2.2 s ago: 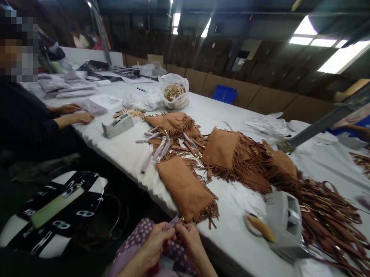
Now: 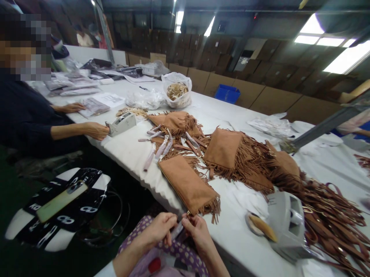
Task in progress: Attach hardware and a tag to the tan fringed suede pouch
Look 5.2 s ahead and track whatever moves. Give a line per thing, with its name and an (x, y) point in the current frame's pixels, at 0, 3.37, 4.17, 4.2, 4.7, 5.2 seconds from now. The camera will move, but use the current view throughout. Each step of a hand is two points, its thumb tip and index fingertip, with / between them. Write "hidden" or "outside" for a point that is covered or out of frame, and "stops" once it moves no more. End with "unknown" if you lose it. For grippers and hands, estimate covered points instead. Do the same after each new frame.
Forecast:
small piece of clear tape: hidden (273, 262) (212, 242) (209, 242) (176, 231) (175, 232)
right hand: (182, 218)/(182, 217) (269, 261)/(264, 265) (179, 224)/(183, 239) (179, 224)/(184, 239) (178, 225)/(182, 236) (178, 226)/(181, 235)

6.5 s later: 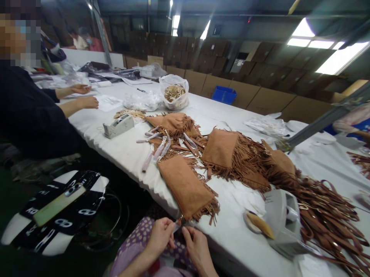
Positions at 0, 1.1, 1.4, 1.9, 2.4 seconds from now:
paper-wrapped zipper pull strap: (176, 226) (175, 230) (177, 227) (177, 228) (178, 212)
left hand: (175, 220)/(174, 228) (176, 229)/(177, 225) (175, 230)/(176, 226) (181, 231)/(177, 231) (177, 211)/(175, 222)
right hand: (183, 227)/(182, 236) (180, 216)/(179, 218) (183, 211)/(177, 217) (179, 221)/(178, 220) (202, 206)/(206, 198)

